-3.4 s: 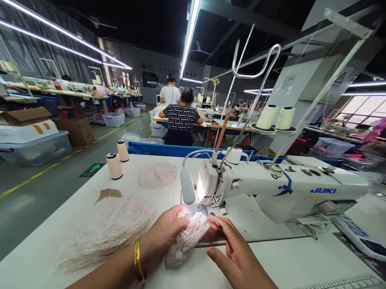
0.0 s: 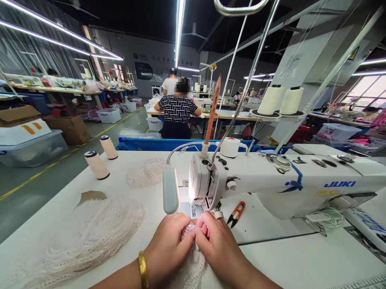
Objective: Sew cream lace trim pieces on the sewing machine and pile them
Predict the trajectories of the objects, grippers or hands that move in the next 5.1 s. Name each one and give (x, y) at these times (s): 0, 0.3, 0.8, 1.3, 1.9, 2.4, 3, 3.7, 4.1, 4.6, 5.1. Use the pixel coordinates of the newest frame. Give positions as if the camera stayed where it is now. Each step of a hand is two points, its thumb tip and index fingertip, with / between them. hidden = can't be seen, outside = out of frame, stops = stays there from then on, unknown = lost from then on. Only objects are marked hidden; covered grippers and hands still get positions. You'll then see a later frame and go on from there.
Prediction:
cream lace piece: (191, 261) (189, 258) (189, 249) (188, 246) (187, 245) (187, 238) (189, 216) (189, 219) (189, 215) (189, 211) (188, 208)
left hand: (194, 229)/(187, 240) (188, 225)/(191, 229) (190, 225)/(196, 233) (189, 223)/(195, 229) (188, 225)/(190, 234) unknown
right hand: (198, 228)/(201, 237) (200, 222)/(199, 227) (204, 226)/(196, 230) (206, 221)/(197, 224) (206, 224)/(196, 223) (206, 222)/(195, 219) (199, 217)/(199, 226) (204, 233)/(197, 238) (206, 227)/(196, 229) (205, 224)/(196, 224) (197, 234)/(187, 228)

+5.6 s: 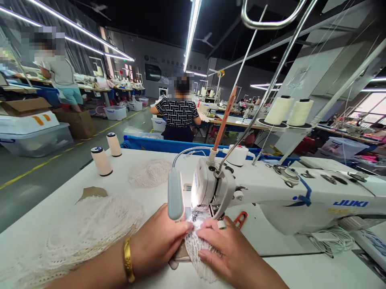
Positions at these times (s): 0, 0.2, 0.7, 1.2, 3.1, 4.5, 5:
cream lace piece: (201, 250) (207, 234) (203, 229) (202, 223) hidden (148, 174) (148, 174)
cream lace piece: hidden hidden hidden hidden hidden (90, 246) (101, 237)
left hand: (183, 229)/(185, 239) (187, 239)/(187, 246) (192, 241)/(195, 251) (189, 236)/(196, 242) unknown
right hand: (210, 234)/(207, 234) (223, 227)/(214, 229) (210, 240)/(202, 243) (211, 238)/(198, 238) (180, 219)/(181, 212) unknown

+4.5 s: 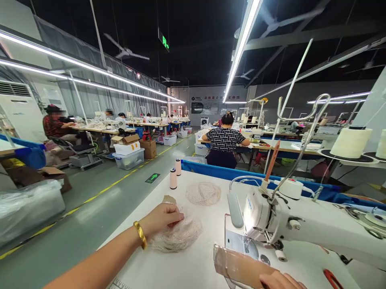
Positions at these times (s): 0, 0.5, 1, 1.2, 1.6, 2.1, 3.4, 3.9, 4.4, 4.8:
cream lace piece: (180, 227) (185, 224) outside outside (255, 284) (255, 287) outside outside outside (257, 283)
left hand: (185, 215)/(177, 221) (194, 214)/(188, 216) (242, 271)/(232, 268) (265, 286)/(243, 273) (255, 264)/(240, 270) (260, 268)/(250, 271) outside outside (246, 263)/(243, 265) (249, 253)/(249, 268)

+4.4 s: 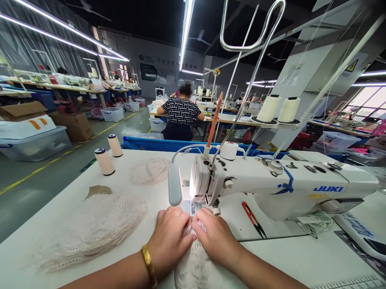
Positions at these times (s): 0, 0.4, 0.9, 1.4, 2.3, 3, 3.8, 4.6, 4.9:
cream lace piece: (195, 261) (198, 244) (197, 241) (199, 242) (199, 216) (195, 219) (196, 218) (196, 209) (194, 209)
left hand: (190, 230)/(188, 233) (192, 222)/(192, 234) (190, 230)/(195, 227) (190, 230)/(196, 226) (188, 224)/(189, 226) (198, 227)/(188, 233) (197, 235)/(196, 245) (194, 214)/(188, 227) (194, 213)/(190, 225)
right hand: (198, 224)/(197, 229) (202, 221)/(196, 218) (203, 216)/(193, 214) (205, 216)/(193, 212) (205, 211)/(198, 215) (205, 211)/(203, 216) (200, 233)/(206, 242) (198, 227)/(193, 215) (204, 218)/(196, 221)

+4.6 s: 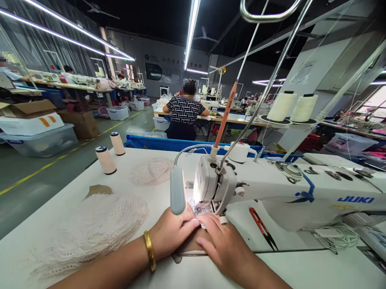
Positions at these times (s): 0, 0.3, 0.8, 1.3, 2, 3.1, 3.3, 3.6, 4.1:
left hand: (197, 219)/(191, 233) (197, 219)/(193, 232) (193, 237)/(192, 247) (192, 228)/(195, 238) (193, 230)/(195, 237) (195, 216)/(192, 226) (197, 220)/(191, 226) (194, 219)/(192, 227) (188, 234)/(200, 240)
right hand: (201, 234)/(196, 221) (209, 225)/(199, 228) (213, 242)/(202, 246) (214, 238)/(200, 240) (214, 236)/(201, 243) (204, 221)/(201, 227) (205, 217)/(203, 228) (206, 222)/(201, 231) (214, 237)/(205, 241)

